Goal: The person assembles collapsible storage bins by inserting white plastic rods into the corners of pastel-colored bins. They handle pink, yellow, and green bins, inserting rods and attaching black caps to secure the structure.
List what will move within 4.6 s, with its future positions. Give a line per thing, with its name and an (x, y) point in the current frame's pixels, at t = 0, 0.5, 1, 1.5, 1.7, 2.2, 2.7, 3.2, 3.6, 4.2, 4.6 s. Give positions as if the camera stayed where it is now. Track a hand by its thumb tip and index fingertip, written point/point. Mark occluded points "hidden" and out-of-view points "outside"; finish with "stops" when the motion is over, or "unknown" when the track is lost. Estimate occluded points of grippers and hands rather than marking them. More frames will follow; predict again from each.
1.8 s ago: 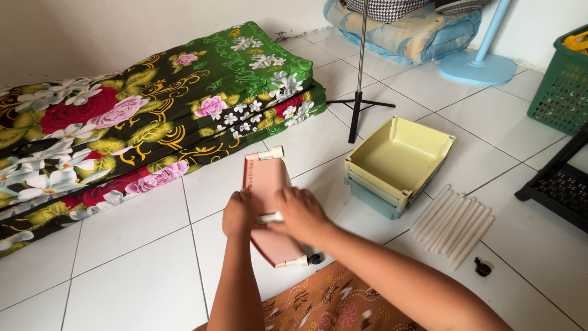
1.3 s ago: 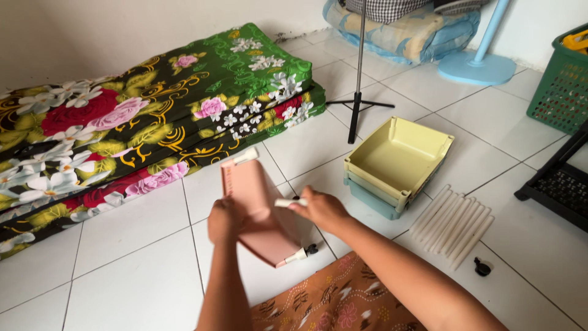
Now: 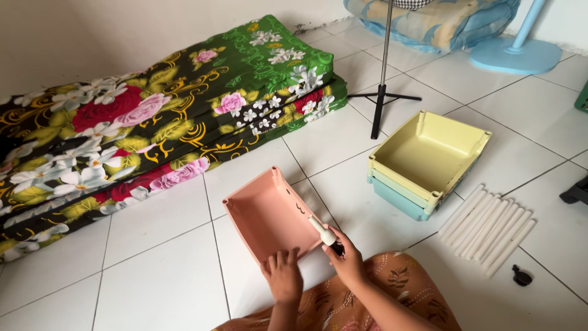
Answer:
white plastic leg connector: (322, 231) (307, 242) (283, 236) (279, 241) (279, 241) (281, 238) (281, 246) (271, 252) (273, 252) (269, 254) (275, 250)
black caster wheel: (337, 248) (328, 261) (305, 253) (297, 254) (296, 255) (298, 264) (300, 260) (293, 262) (293, 264) (291, 265) (289, 267)
left hand: (295, 262)/(296, 249) (313, 242)/(319, 242) (280, 236)/(295, 234) (275, 240)/(290, 241) (275, 241)/(289, 241) (277, 235)/(290, 238) (273, 240)/(287, 242) (264, 247)/(282, 249) (266, 247)/(280, 249) (261, 248)/(280, 250) (271, 240)/(280, 245)
right hand: (324, 247)/(330, 226) (323, 260)/(330, 249) (300, 257)/(299, 252) (297, 262)/(294, 248) (295, 264)/(293, 251) (297, 257)/(298, 256) (293, 265)/(294, 271) (288, 264)/(293, 261) (286, 266)/(290, 266) (285, 265)/(289, 259) (284, 271)/(294, 252)

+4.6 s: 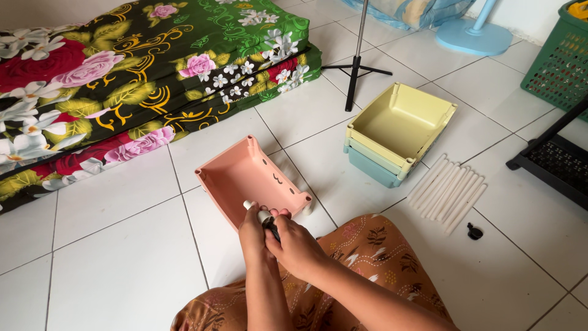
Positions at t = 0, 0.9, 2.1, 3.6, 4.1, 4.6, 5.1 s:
pink plastic bin: (250, 184) (250, 184) (250, 184) (250, 184) (250, 184) (251, 182) (251, 206)
white plastic leg connector: (258, 212) (242, 204) (453, 196) hidden (466, 229) stops
black caster wheel: (273, 229) (298, 197) hidden hidden (480, 237) stops
left hand: (253, 203)/(263, 208) (237, 198)/(249, 200) (437, 197)/(440, 189) (448, 210)/(445, 198) (276, 220)/(261, 201) (263, 204)/(267, 191) (262, 174)/(250, 171)
right hand: (269, 233)/(277, 214) (288, 198)/(293, 198) (456, 207)/(450, 204) (446, 207)/(456, 192) (327, 188)/(329, 160) (303, 188)/(310, 167) (295, 175)/(299, 165)

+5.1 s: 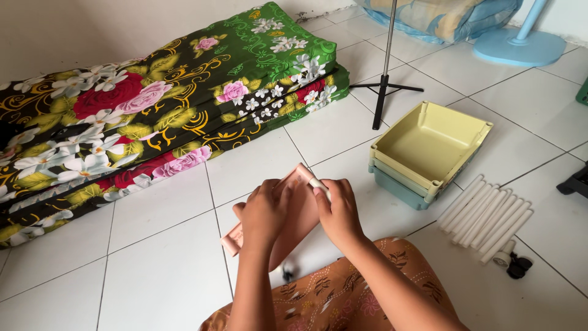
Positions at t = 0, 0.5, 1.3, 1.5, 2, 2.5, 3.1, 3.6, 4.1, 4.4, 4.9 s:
pink plastic bin: (278, 219) (278, 230) (278, 231) (277, 232) (271, 237) (275, 235) (269, 235) (267, 233) (258, 228) stops
white plastic leg connector: (319, 187) (320, 191) (321, 189) (321, 192) (340, 209) (329, 191) (346, 181) (365, 177) (426, 171) (494, 190) (549, 243)
left hand: (287, 190)/(277, 187) (313, 169)/(302, 183) (309, 167)/(305, 182) (308, 167)/(304, 182) (294, 171)/(293, 188) (299, 169)/(296, 185) (299, 170)/(291, 184) (295, 169)/(278, 171) (389, 174)/(385, 154) (459, 210)/(457, 184) (492, 247)/(493, 232)
right hand: (317, 191)/(321, 182) (321, 201)/(330, 198) (321, 192)/(331, 194) (322, 194)/(329, 198) (333, 209)/(333, 220) (313, 202)/(325, 202) (326, 191)/(334, 196) (343, 186)/(347, 190) (409, 183)/(403, 182) (465, 200)/(465, 208) (520, 250)/(535, 261)

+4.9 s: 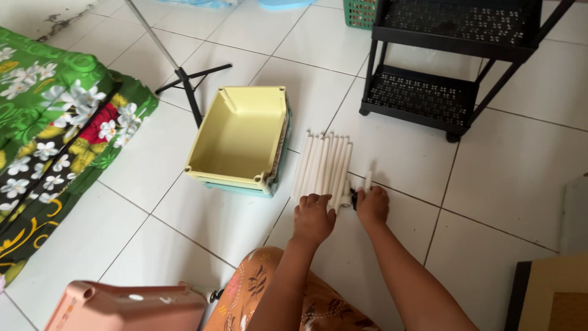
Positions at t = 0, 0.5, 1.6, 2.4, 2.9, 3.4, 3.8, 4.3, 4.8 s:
pink plastic bin: (129, 310) (129, 310) (137, 328) (162, 265) (166, 255) (183, 241) (179, 243) (175, 242) (170, 243)
white plastic leg connector: (368, 181) hidden (370, 257) stops
white leg with black caster: (210, 296) (210, 296) (210, 296) (115, 257) outside (116, 302) (93, 300) (86, 299) (85, 299)
left hand: (332, 213)/(328, 196) (333, 215)/(330, 202) (42, 316)/(48, 293) outside outside outside/(71, 320) outside outside outside
right hand: (359, 189)/(373, 190) (353, 192)/(370, 179) (169, 267)/(165, 236) (60, 319)/(61, 300) outside outside/(47, 315) (113, 316)/(62, 303) outside/(58, 301) outside/(53, 305)

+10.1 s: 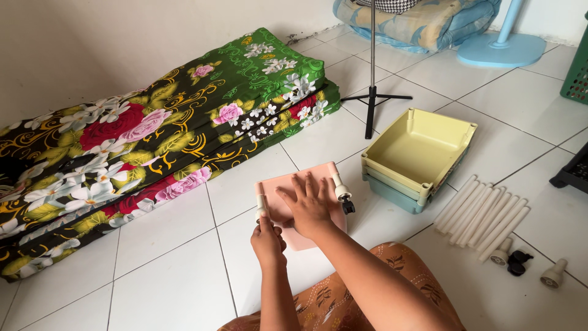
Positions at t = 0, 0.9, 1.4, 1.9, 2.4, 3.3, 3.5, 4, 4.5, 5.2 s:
pink plastic bin: (302, 207) (301, 207) (299, 206) (299, 205) (309, 200) (298, 246) (297, 243) (292, 242) (275, 231) (283, 225)
white leg with black caster: (263, 210) (261, 210) (260, 212) (258, 215) (263, 210) (280, 182) (283, 178) (287, 175) (258, 168) (308, 217)
white leg with black caster: (342, 192) (342, 192) (342, 192) (342, 192) (342, 192) (334, 205) (333, 207) (329, 207) (340, 217) (333, 217)
left hand: (262, 213)/(274, 225) (259, 213)/(270, 224) (265, 216)/(270, 233) (261, 220)/(274, 233) (268, 219)/(274, 236) (286, 193)/(277, 205) (290, 188)/(280, 199) (296, 182)/(288, 195) (267, 176)/(262, 187) (312, 229)/(302, 236)
right hand: (293, 216)/(278, 188) (289, 221)/(277, 189) (286, 219)/(274, 189) (291, 212)/(274, 188) (291, 211)/(285, 178) (299, 245)/(309, 209) (331, 219)/(344, 216) (329, 208)/(344, 210) (344, 222)/(357, 221) (329, 228)/(330, 215)

